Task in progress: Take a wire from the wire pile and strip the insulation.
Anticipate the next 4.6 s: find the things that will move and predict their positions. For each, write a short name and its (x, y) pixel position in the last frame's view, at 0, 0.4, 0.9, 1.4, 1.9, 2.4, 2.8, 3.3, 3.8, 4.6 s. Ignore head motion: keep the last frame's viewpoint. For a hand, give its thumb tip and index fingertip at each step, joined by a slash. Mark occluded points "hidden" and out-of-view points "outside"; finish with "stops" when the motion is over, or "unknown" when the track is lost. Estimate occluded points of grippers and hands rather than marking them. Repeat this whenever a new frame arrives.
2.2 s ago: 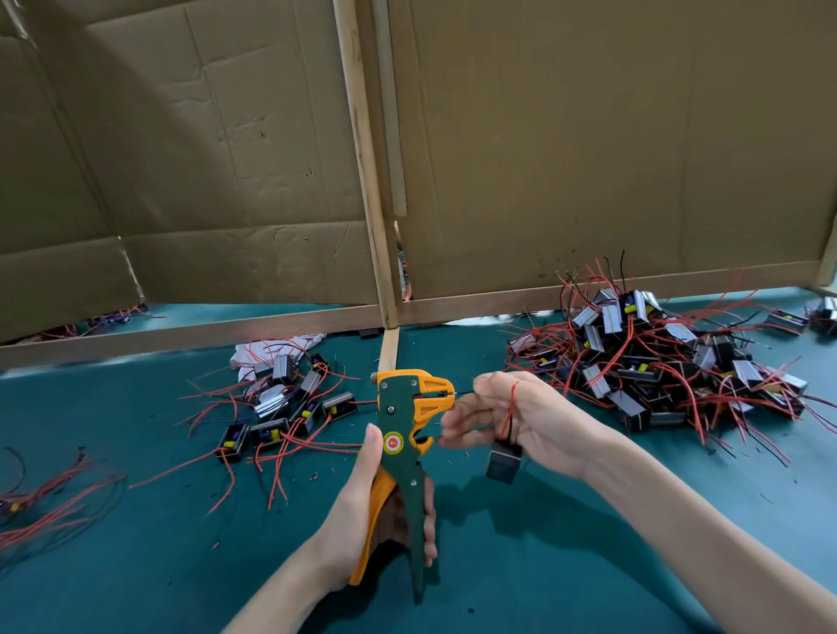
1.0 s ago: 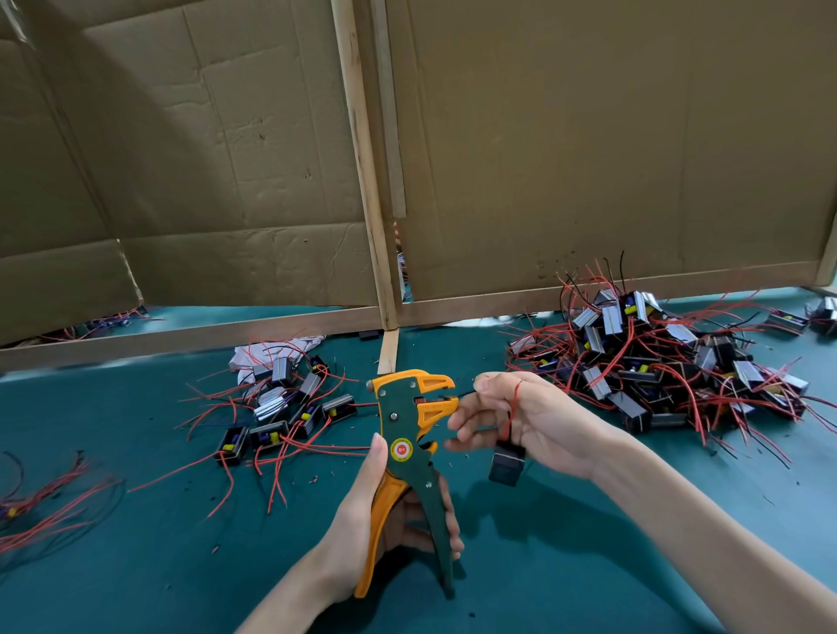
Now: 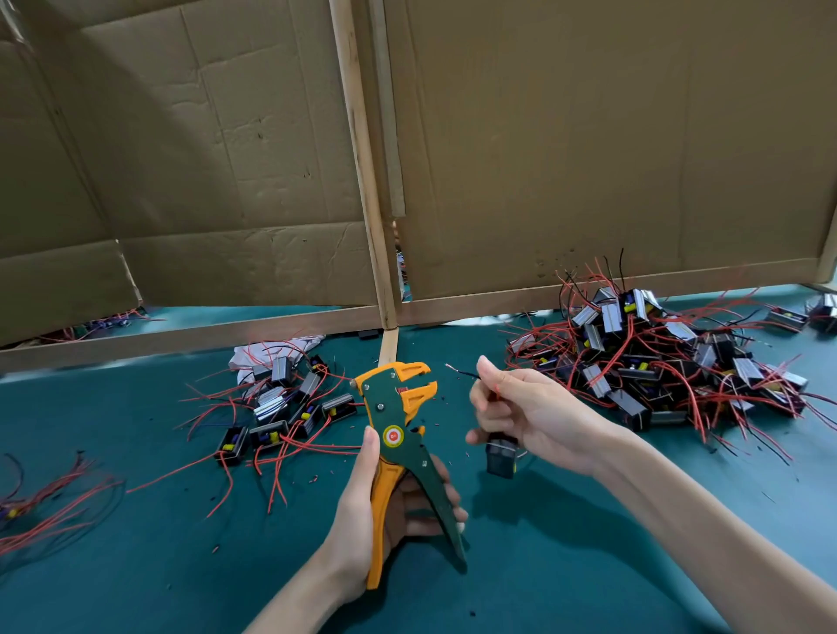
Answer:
green and orange wire stripper: (395, 441) (404, 447) (407, 450) (394, 445) (376, 430) (355, 422) (256, 416) (238, 428) (242, 427) (245, 424)
black module with red and black wires: (501, 455) (495, 450) (490, 454) (483, 461) (565, 305) (596, 311) (613, 315) stops
black module with red and black wires: hidden hidden hidden hidden hidden hidden hidden hidden (259, 368) (315, 330)
small bunch of wired black modules: (282, 409) (282, 409) (282, 409) (282, 409) (282, 409) (282, 409) (282, 409) (279, 400) (301, 427) (301, 427)
left hand: (378, 432)/(454, 484) (390, 433)/(462, 493) (393, 437)/(465, 501) (375, 433)/(431, 510) (360, 421)/(440, 462) (337, 416)/(416, 445) (234, 417)/(304, 406) (212, 431)/(265, 415) (222, 430)/(277, 413) (225, 425)/(272, 409)
right hand: (473, 359)/(480, 409) (469, 368)/(482, 391) (467, 371)/(478, 387) (460, 376)/(473, 396) (536, 263)/(545, 281) (594, 279)/(642, 226) (360, 346)/(363, 330) (261, 386)/(274, 377) (309, 333)/(329, 346) (304, 332)/(303, 328)

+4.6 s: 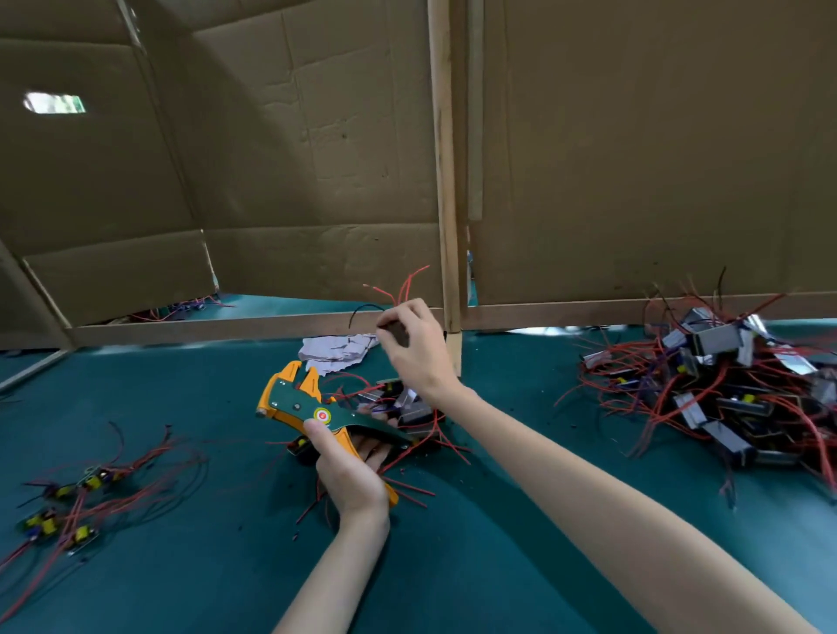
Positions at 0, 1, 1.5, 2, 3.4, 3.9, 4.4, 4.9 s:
green and orange wire stripper: (323, 417) (456, 430) (484, 443) (515, 463) (489, 445) (504, 457) (519, 469) (500, 455)
black module with red and black wires: (396, 332) (618, 466) (672, 510) (677, 531) (649, 515) (644, 500) (626, 509) (635, 504)
left hand: (307, 417)/(346, 405) (441, 421)/(508, 463) (467, 427)/(532, 491) (511, 367)/(556, 457) (476, 432)/(546, 497) unknown
right hand: (382, 332)/(380, 328) (575, 413)/(564, 430) (589, 423)/(608, 463) (600, 432)/(564, 463) (584, 445)/(596, 469) (610, 409)/(614, 434) (595, 414)/(622, 437) (598, 420)/(610, 438)

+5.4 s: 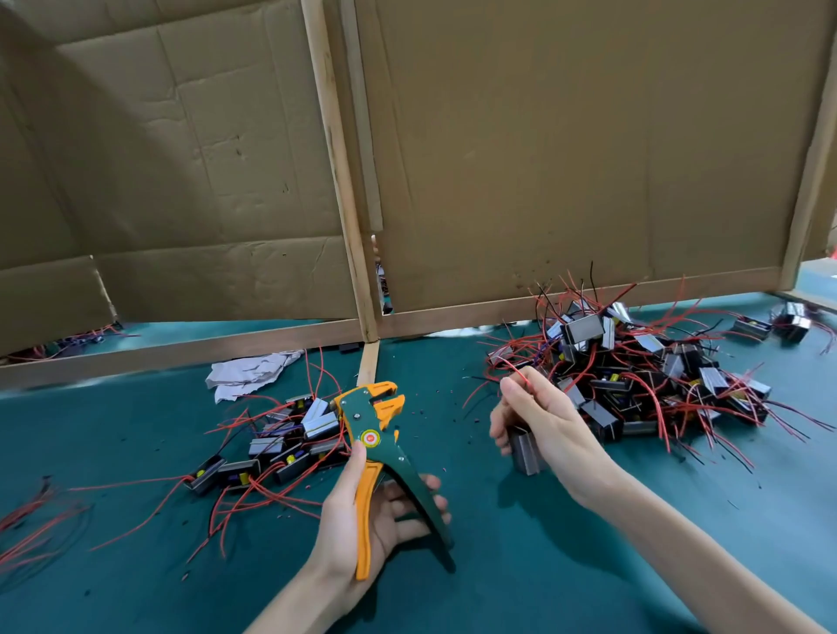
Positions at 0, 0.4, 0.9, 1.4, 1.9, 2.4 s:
green and orange wire stripper: (371, 442) (345, 427) (289, 400) (232, 402) (261, 402) (306, 414)
black module with blue and red wires: hidden hidden hidden hidden (385, 406) (474, 442)
left hand: (372, 438)/(431, 471) (346, 434)/(394, 438) (279, 407)/(338, 398) (224, 406)/(288, 394) (251, 407)/(312, 392) (294, 419)/(357, 413)
right hand: (503, 382)/(508, 407) (524, 290)/(530, 305) (454, 349)/(444, 330) (326, 402)/(327, 398) (398, 405)/(396, 401) (476, 421)/(464, 397)

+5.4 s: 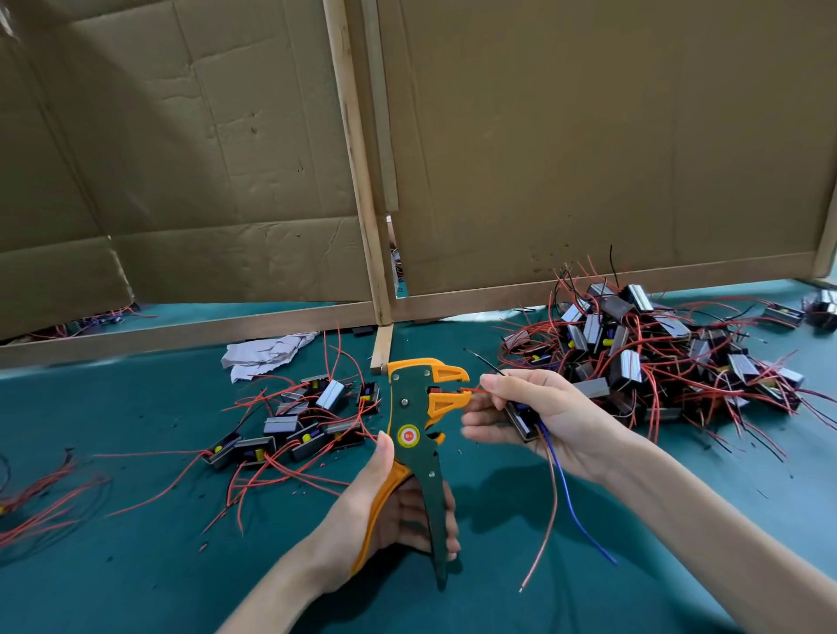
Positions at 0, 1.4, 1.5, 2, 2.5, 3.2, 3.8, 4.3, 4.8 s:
green and orange wire stripper: (409, 439) (385, 417) (367, 410) (320, 407) (307, 404) (314, 405) (366, 410) (388, 422) (391, 430)
black module with blue and red wires: (523, 418) (531, 396) (533, 368) hidden hidden hidden hidden hidden hidden
black module with red and black wires: (369, 396) (369, 396) (369, 396) (369, 396) (369, 394) (459, 429) (492, 418) (498, 437) (499, 448)
left hand: (399, 440)/(453, 498) (369, 425)/(441, 465) (353, 419)/(426, 450) (309, 418)/(382, 424) (299, 414)/(370, 418) (307, 413)/(375, 421) (353, 414)/(423, 453) (373, 416)/(439, 480) (384, 428)/(443, 485)
right hand: (482, 382)/(500, 408) (497, 356)/(507, 376) (518, 349)/(522, 344) (542, 310)/(533, 257) (400, 397)/(374, 383) (441, 388)/(455, 398) (465, 369)/(470, 388) (467, 363)/(486, 383) (461, 371)/(484, 386)

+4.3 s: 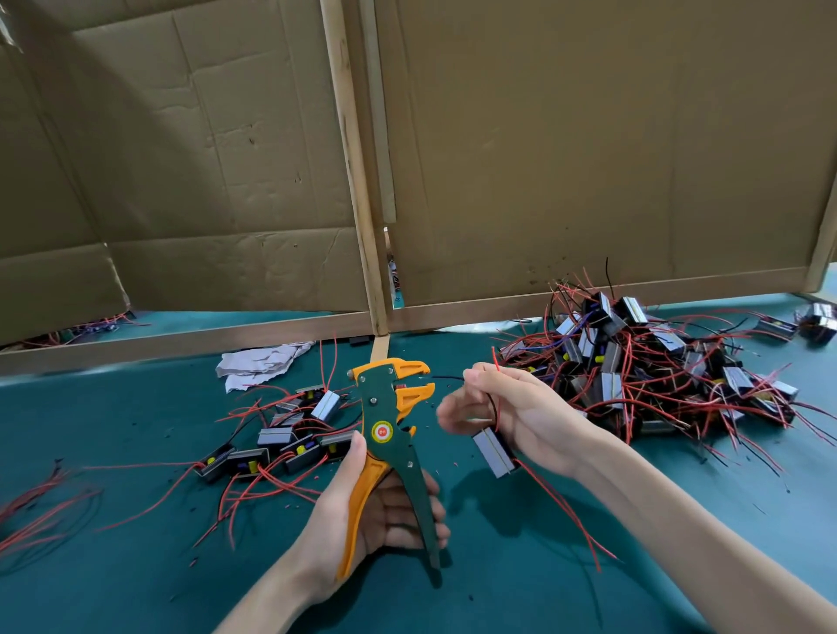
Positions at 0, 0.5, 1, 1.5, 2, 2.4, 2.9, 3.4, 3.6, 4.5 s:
green and orange wire stripper: (383, 435) (386, 443) (371, 432) (350, 424) (351, 424) (383, 437) (401, 451) (399, 453) (397, 447) (332, 422)
black module with red and black wires: (494, 452) (495, 464) (488, 462) (487, 470) (495, 484) (516, 477) (516, 483) (516, 484) (513, 484) hidden
left hand: (368, 428)/(435, 494) (379, 441)/(439, 500) (353, 434)/(425, 496) (337, 427)/(417, 465) (339, 426)/(415, 465) (363, 430)/(438, 494) (381, 441)/(447, 517) (378, 445)/(431, 527) (377, 445)/(425, 527) (320, 428)/(397, 447)
right hand: (463, 376)/(482, 396) (458, 383)/(480, 399) (458, 377)/(463, 404) (469, 397)/(464, 407) (452, 424)/(445, 437) (470, 389)/(497, 410) (467, 393)/(499, 418) (469, 393)/(501, 416) (466, 389)/(496, 414) (570, 291)/(604, 269)

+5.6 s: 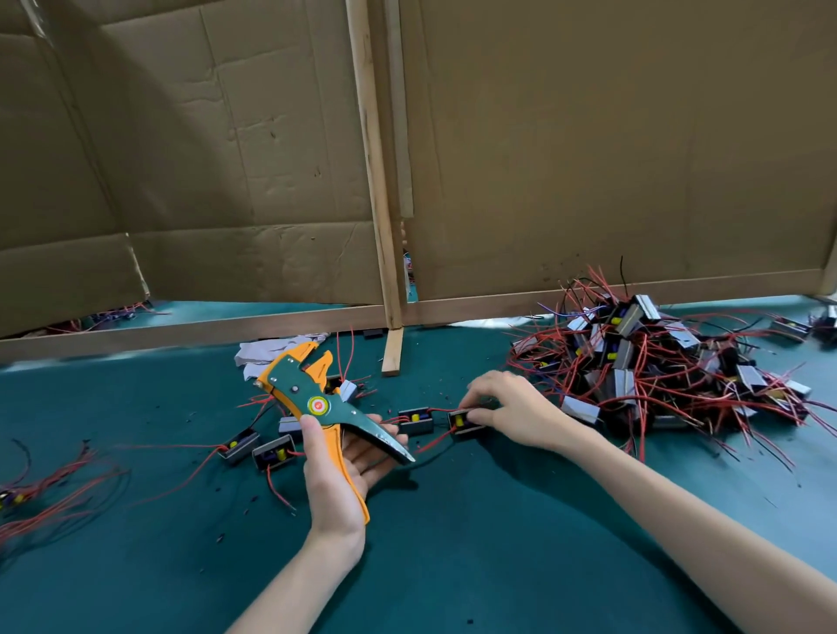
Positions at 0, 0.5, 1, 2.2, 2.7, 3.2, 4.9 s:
green and orange wire stripper: (319, 408) (321, 407) (318, 408) (383, 415) (411, 431) (428, 447) (425, 448)
black module with red and black wires: (468, 420) (392, 412) (496, 420) (503, 442) (537, 452) (554, 451) (550, 437)
black module with red and black wires: (416, 421) hidden hidden hidden (368, 433) stops
left hand: (315, 416)/(383, 420) (317, 415)/(383, 416) (313, 416)/(376, 419) (371, 422)/(438, 458) (394, 423)/(459, 492) (414, 437)/(466, 503) (407, 439)/(466, 521)
right hand: (467, 411)/(461, 409) (400, 411)/(378, 377) (508, 404)/(468, 368) (492, 398)/(483, 406) (490, 397)/(505, 416) (503, 402)/(521, 418) (504, 388)/(522, 419)

